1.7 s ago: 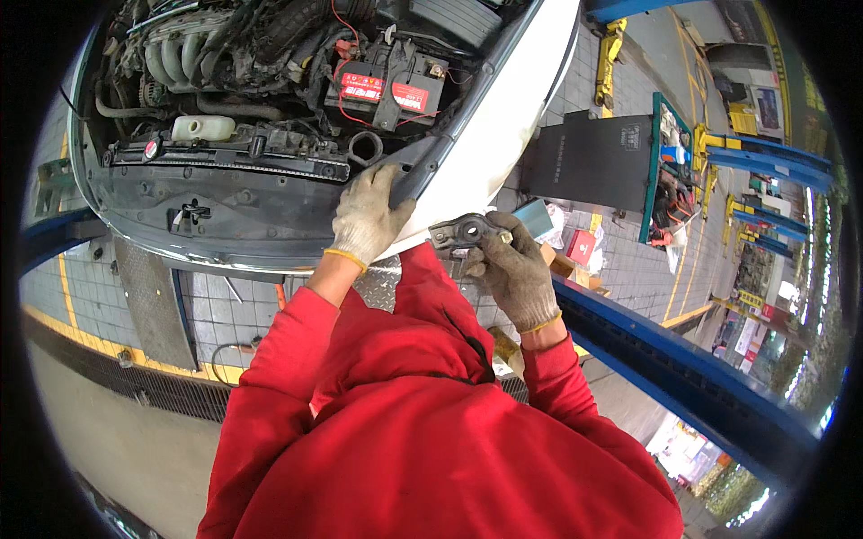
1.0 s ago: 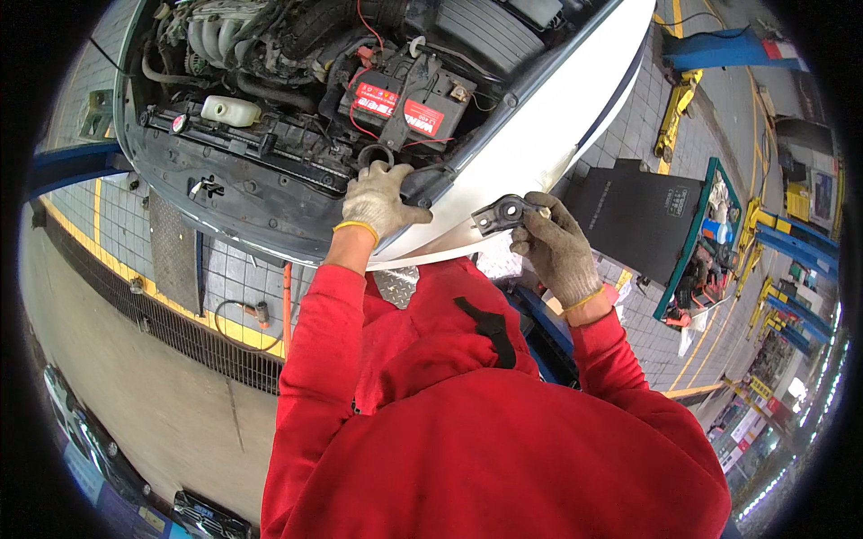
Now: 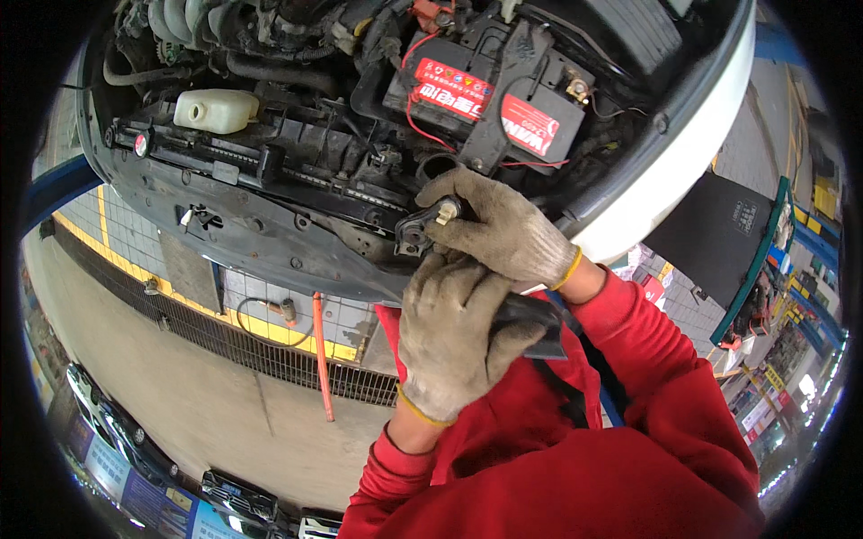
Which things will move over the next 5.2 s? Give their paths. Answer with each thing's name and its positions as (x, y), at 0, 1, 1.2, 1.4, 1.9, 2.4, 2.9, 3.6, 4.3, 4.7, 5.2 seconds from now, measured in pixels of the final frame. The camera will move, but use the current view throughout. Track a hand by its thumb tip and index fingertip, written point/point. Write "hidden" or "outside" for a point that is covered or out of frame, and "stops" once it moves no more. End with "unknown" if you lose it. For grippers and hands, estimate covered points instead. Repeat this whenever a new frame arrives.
black metal radiator bracket with rubber bushing: (423, 225) (370, 227) (369, 233) (368, 232) (373, 227) (380, 229) (382, 219) (371, 223) (371, 223) hidden hidden
small brass-colored bolt: (446, 212) (399, 209) (394, 218) (391, 219) (401, 210) (414, 210) (414, 195) hidden hidden hidden hidden
left hand: (540, 331)/(504, 275) (543, 378)/(504, 302) (544, 378)/(497, 307) (545, 377)/(495, 304) (547, 367)/(506, 295) (547, 360)/(512, 289) (545, 357)/(512, 286) (546, 356)/(511, 283) (541, 352)/(509, 285) (541, 348)/(508, 287) (542, 343)/(512, 287)
right hand: (437, 231)/(428, 203) (383, 221)/(392, 197) (383, 229)/(391, 199) (383, 226)/(394, 197) (393, 218)/(403, 195) (395, 219)/(411, 196) (399, 204)/(416, 183) (417, 181)/(397, 159) (383, 237)/(372, 229) (379, 242)/(371, 235) (384, 239)/(372, 238)

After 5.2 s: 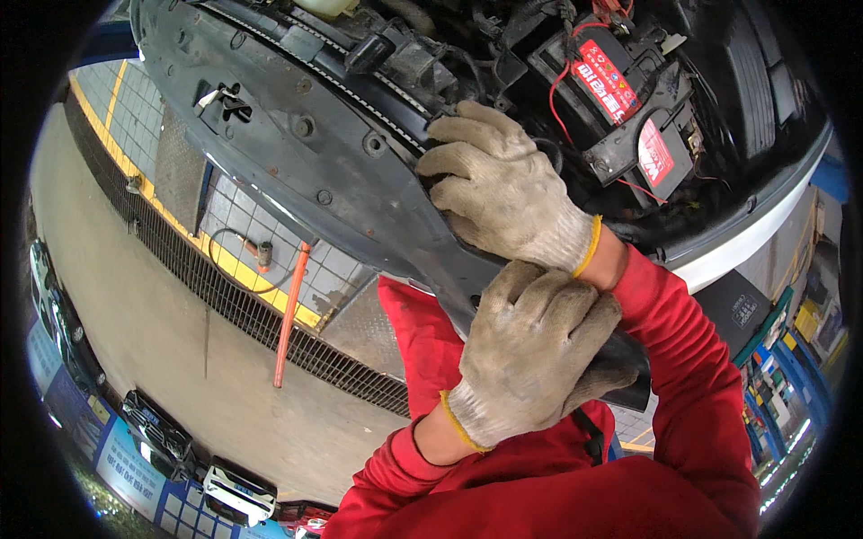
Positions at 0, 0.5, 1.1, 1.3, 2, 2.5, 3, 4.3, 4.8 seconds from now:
long dark gray plastic radiator cover: (270, 115) (279, 104) (300, 92) (296, 93) (275, 91) (280, 90) (283, 88) (247, 96) (247, 106)
left hand: (612, 377)/(609, 308) (628, 377)/(607, 302) (623, 373)/(597, 301) (623, 371)/(598, 302) (616, 365)/(601, 301) (616, 364)/(600, 300) (616, 364)/(595, 301) (606, 356)/(605, 295) (610, 351)/(610, 292)
right hand: (454, 207)/(448, 200) (445, 215)/(438, 205) (439, 207)/(441, 193) (442, 212)/(439, 196) (439, 210)/(447, 193) (434, 202)/(447, 188) (434, 210)/(443, 191) (443, 216)/(441, 202) (452, 210)/(443, 199)

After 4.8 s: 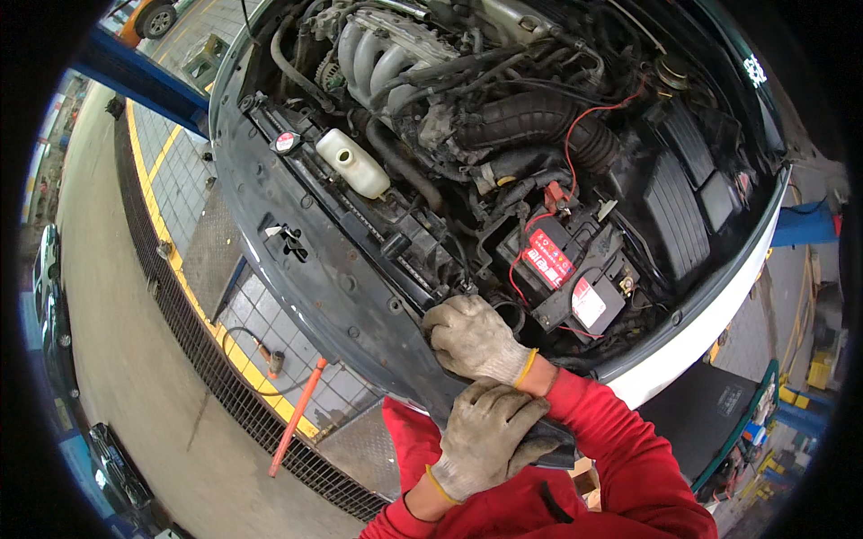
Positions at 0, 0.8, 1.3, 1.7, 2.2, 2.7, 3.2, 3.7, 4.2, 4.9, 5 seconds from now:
long dark gray plastic radiator cover: (317, 261) (316, 259) (317, 262) (315, 262) (317, 262) (318, 261) (313, 257) (316, 264) (300, 247) (305, 250) (311, 252)
left hand: (551, 442)/(547, 402) (552, 440)/(543, 402) (547, 441)/(537, 404) (544, 438)/(535, 404) (544, 435)/(534, 405) (548, 436)/(540, 400) (552, 436)/(543, 400) (563, 430)/(553, 393) (583, 411)/(559, 387) (566, 413)/(554, 388) (563, 414)/(552, 389)
right hand: (443, 350)/(437, 343) (442, 350)/(438, 343) (430, 352)/(426, 343) (429, 351)/(427, 341) (431, 351)/(428, 340) (437, 350)/(432, 341) (441, 351)/(436, 343) (456, 340)/(452, 338) (471, 327)/(464, 323) (459, 338)/(451, 330) (456, 338)/(448, 330)

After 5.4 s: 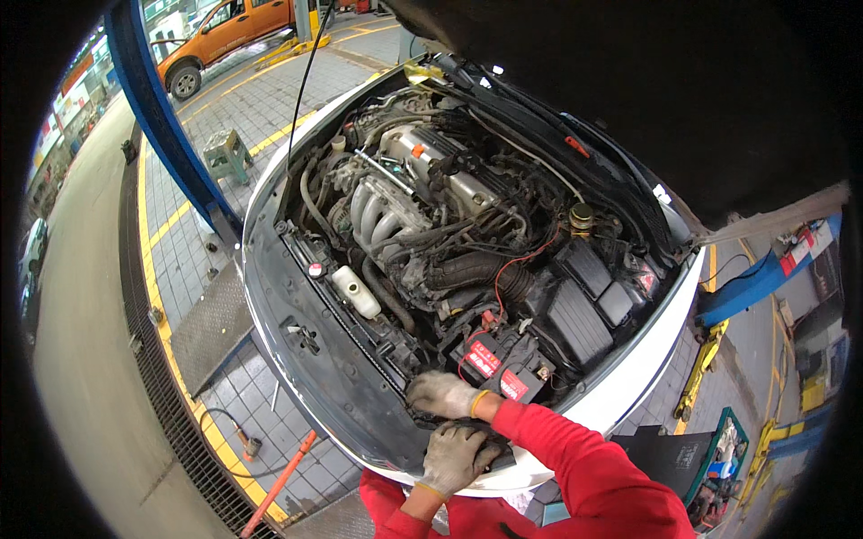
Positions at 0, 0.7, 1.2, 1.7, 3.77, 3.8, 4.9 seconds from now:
long dark gray plastic radiator cover: (324, 349) (312, 329) stops
left hand: (499, 449)/(487, 435) (401, 522)/(392, 515) outside outside (177, 263)/(178, 272) (181, 255)/(182, 265) (433, 79)/(442, 80)
right hand: (418, 403)/(415, 399) (433, 477)/(437, 476) (268, 535)/(277, 531) (273, 491)/(285, 489) (292, 215)/(316, 224) (292, 215)/(314, 226) (278, 255)/(284, 273)

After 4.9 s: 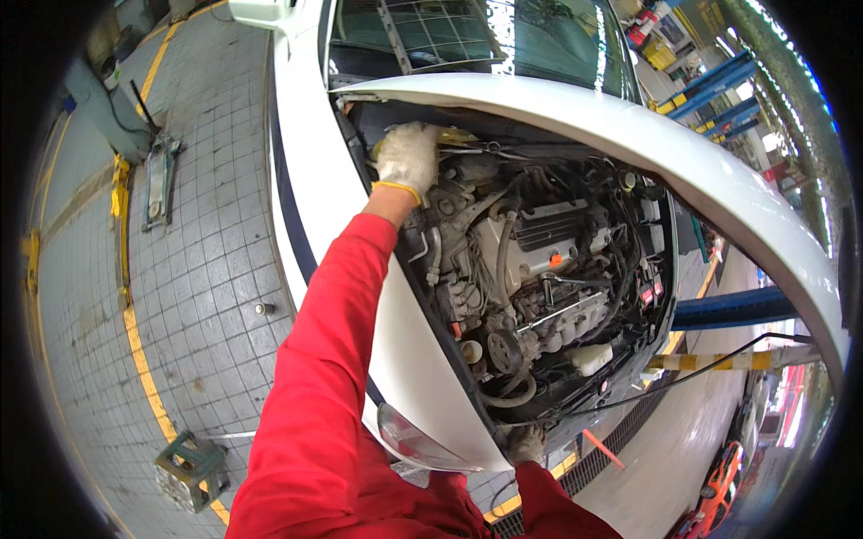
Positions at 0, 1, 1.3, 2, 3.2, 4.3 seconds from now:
small steel wrench: hidden hidden hidden hidden (587, 521) (555, 395)
left hand: (427, 147)/(429, 135) (456, 130)/(445, 115) (452, 122)/(444, 105) (479, 230)/(490, 206) (517, 415)/(510, 402) (547, 414)/(532, 392)
right hand: (511, 432)/(524, 425) (505, 439)/(522, 426) (505, 436)/(520, 424) (512, 422)/(525, 414) (589, 516)/(579, 514) (564, 393)/(557, 386)

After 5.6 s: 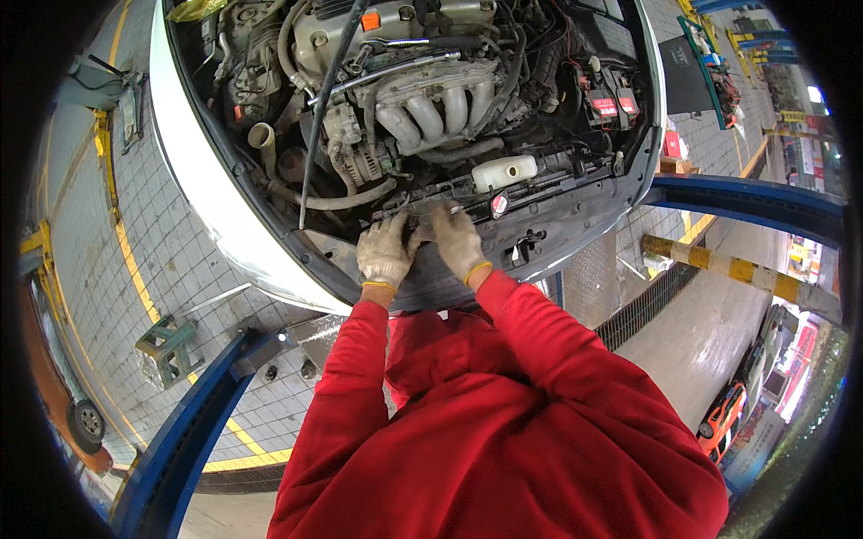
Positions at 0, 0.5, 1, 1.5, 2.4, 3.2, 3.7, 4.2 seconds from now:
small steel wrench: (431, 216) (412, 239) (421, 233) (408, 238) (430, 218) (431, 219) (427, 221) (442, 189)
left hand: (420, 234)/(404, 210) (408, 237)/(404, 212) (413, 236)/(404, 213) (405, 235)/(404, 212) (416, 235)/(403, 213) (421, 232)/(406, 217) (419, 233)/(403, 215) (432, 203)/(431, 183)
right hand: (427, 216)/(431, 201) (403, 240)/(404, 230) (411, 233)/(411, 218) (398, 237)/(399, 227) (439, 210)/(437, 209) (467, 197)/(463, 210) (460, 197)/(449, 213) (463, 174)/(447, 183)

